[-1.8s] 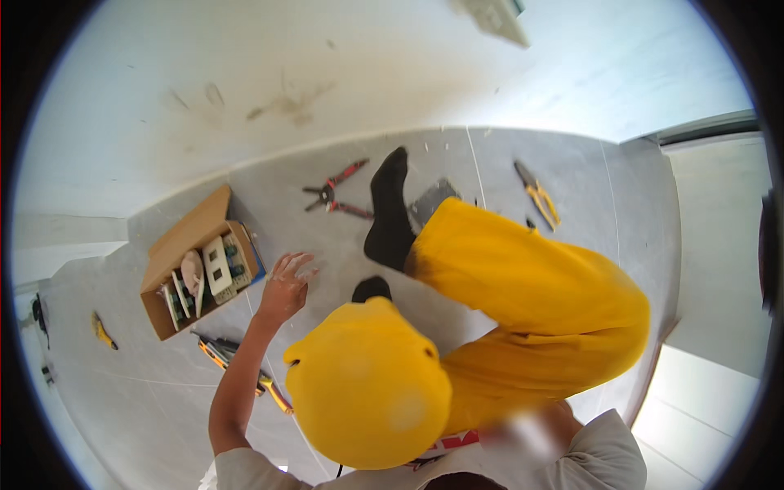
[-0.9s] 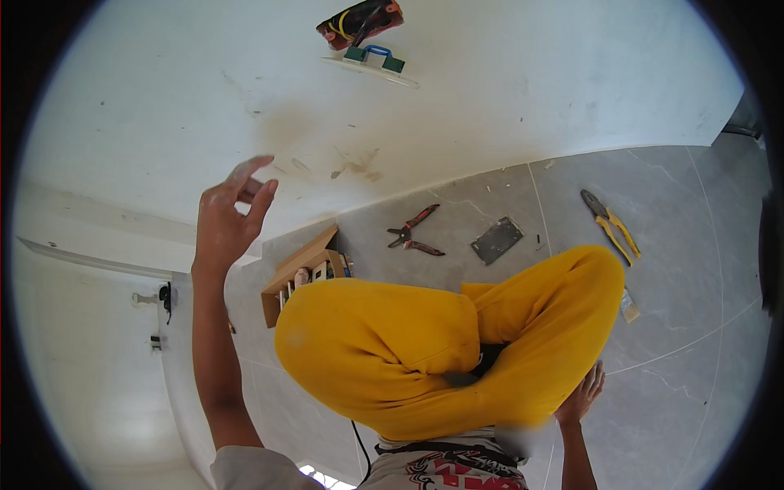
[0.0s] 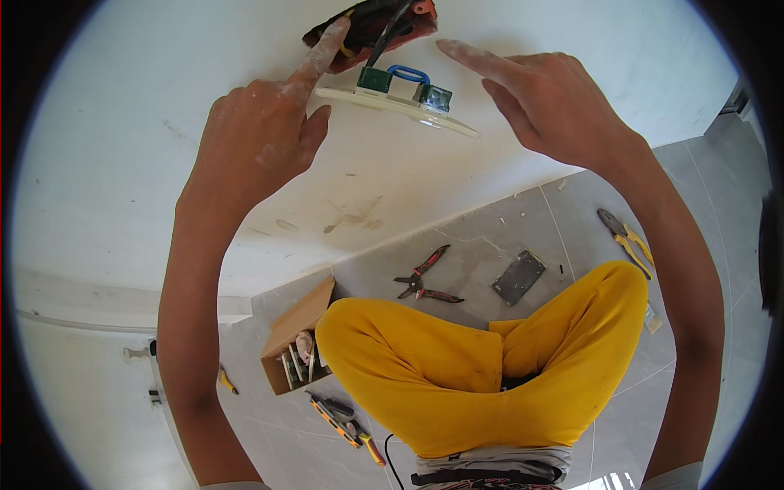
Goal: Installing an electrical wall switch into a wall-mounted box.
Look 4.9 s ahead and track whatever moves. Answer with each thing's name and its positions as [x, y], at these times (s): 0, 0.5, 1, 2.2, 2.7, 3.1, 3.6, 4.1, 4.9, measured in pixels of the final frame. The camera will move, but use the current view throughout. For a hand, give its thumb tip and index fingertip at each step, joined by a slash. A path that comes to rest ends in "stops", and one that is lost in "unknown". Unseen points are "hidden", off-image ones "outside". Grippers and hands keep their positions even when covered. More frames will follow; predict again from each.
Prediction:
black taped wire bundle: [370, 24] [370, 24] [376, 25] [388, 21] [376, 22] [383, 18] [393, 17] [377, 21] [371, 23]
left hand: [303, 109]/[335, 25] [284, 116]/[330, 34] [283, 115]/[325, 34] [277, 106]/[318, 34] [282, 116]/[319, 33] [290, 121]/[320, 43] [278, 107]/[318, 34] [281, 113]/[315, 35] [290, 115]/[322, 28]
right hand: [495, 85]/[447, 45] [463, 57]/[414, 17] [464, 64]/[410, 13] [457, 63]/[445, 50] [443, 70]/[414, 37] [457, 61]/[444, 50] [451, 69]/[430, 33] [444, 86]/[399, 35] [445, 86]/[400, 36]

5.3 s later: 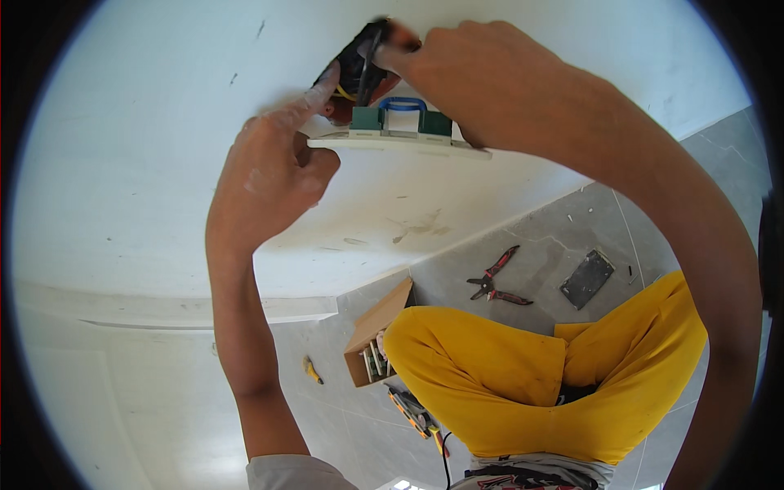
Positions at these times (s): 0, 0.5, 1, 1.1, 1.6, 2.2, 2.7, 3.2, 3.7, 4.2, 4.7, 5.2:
black taped wire bundle: [360, 66] [351, 66] [354, 63] [354, 65] [360, 72] [389, 70] [409, 58] [414, 56] [405, 55] [410, 52] [400, 56] [398, 54]
left hand: [310, 159]/[331, 82] [305, 159]/[325, 79] [294, 153]/[319, 80] [292, 156]/[316, 85] [302, 160]/[322, 95] [334, 160]/[347, 95] [362, 158]/[371, 81] [363, 161]/[381, 88] [355, 159]/[376, 95] [366, 156]/[384, 90] [361, 157]/[386, 111] [361, 157]/[378, 94]
right hand: [464, 103]/[408, 70] [449, 99]/[416, 58] [455, 105]/[411, 71] [467, 108]/[422, 74] [463, 90]/[390, 59] [498, 86]/[434, 53] [514, 92]/[436, 48] [518, 76]/[457, 46] [492, 69]/[457, 50] [517, 90]/[451, 42] [495, 80]/[441, 48] [511, 98]/[457, 50]

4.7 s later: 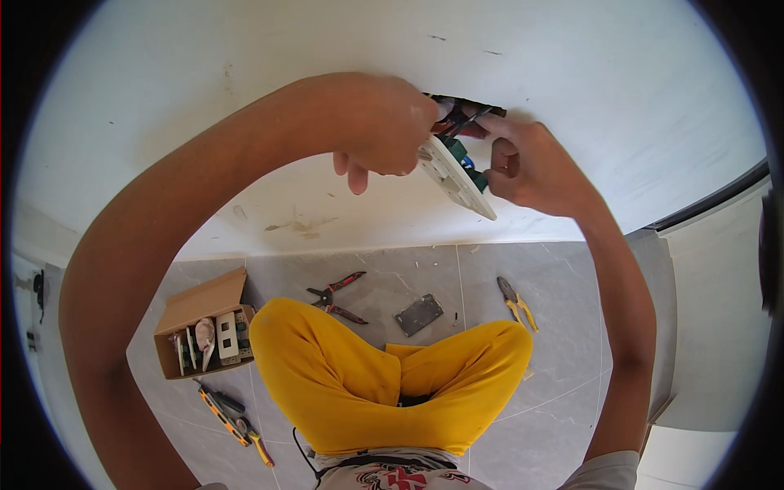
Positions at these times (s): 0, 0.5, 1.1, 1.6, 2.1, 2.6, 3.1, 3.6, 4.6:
black taped wire bundle: [458, 114] [460, 112] [456, 109] [448, 107] [447, 114] [440, 101] [445, 104] stops
left hand: [379, 152]/[398, 128] [384, 153]/[409, 114] [383, 143]/[411, 103] [375, 146]/[408, 99] [390, 153]/[384, 125] [371, 130]/[403, 98] [369, 137]/[410, 98] [380, 144]/[398, 115] [376, 143]/[394, 122]
right hand: [496, 173]/[472, 126] [495, 187]/[478, 135] [494, 172]/[486, 146] [482, 175]/[462, 119] [487, 158]/[454, 129] [480, 144]/[464, 125] [471, 150]/[459, 108] [485, 162]/[466, 136] [484, 93]/[519, 65]

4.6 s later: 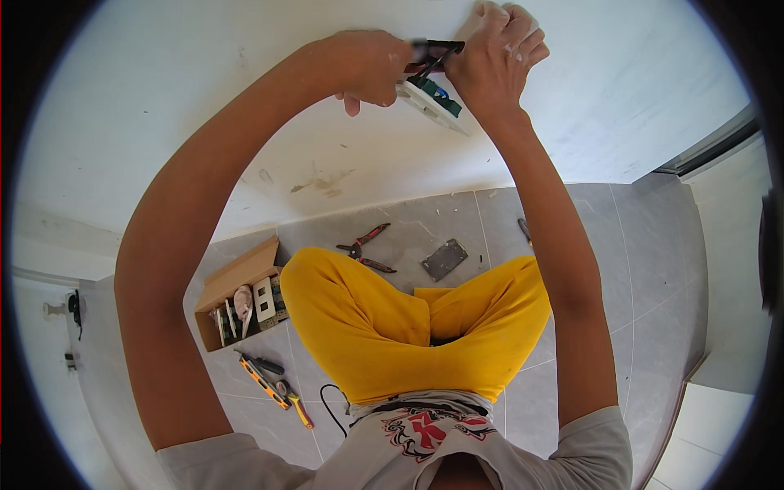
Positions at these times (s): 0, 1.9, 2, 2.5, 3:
white switch plate with green modules: [432, 103] [432, 103] [432, 103] [437, 105] [465, 106]
black taped wire bundle: [430, 53] [421, 50] [420, 48] [417, 48] [416, 40]
left hand: [371, 91]/[385, 75] [362, 98]/[374, 73] [364, 102]/[370, 77] [389, 113]/[392, 70] [374, 131]/[404, 39]
right hand: [460, 39]/[482, 9] [472, 103]/[445, 73] [465, 102]/[441, 76] [429, 144]/[452, 102] [442, 123]/[451, 82]

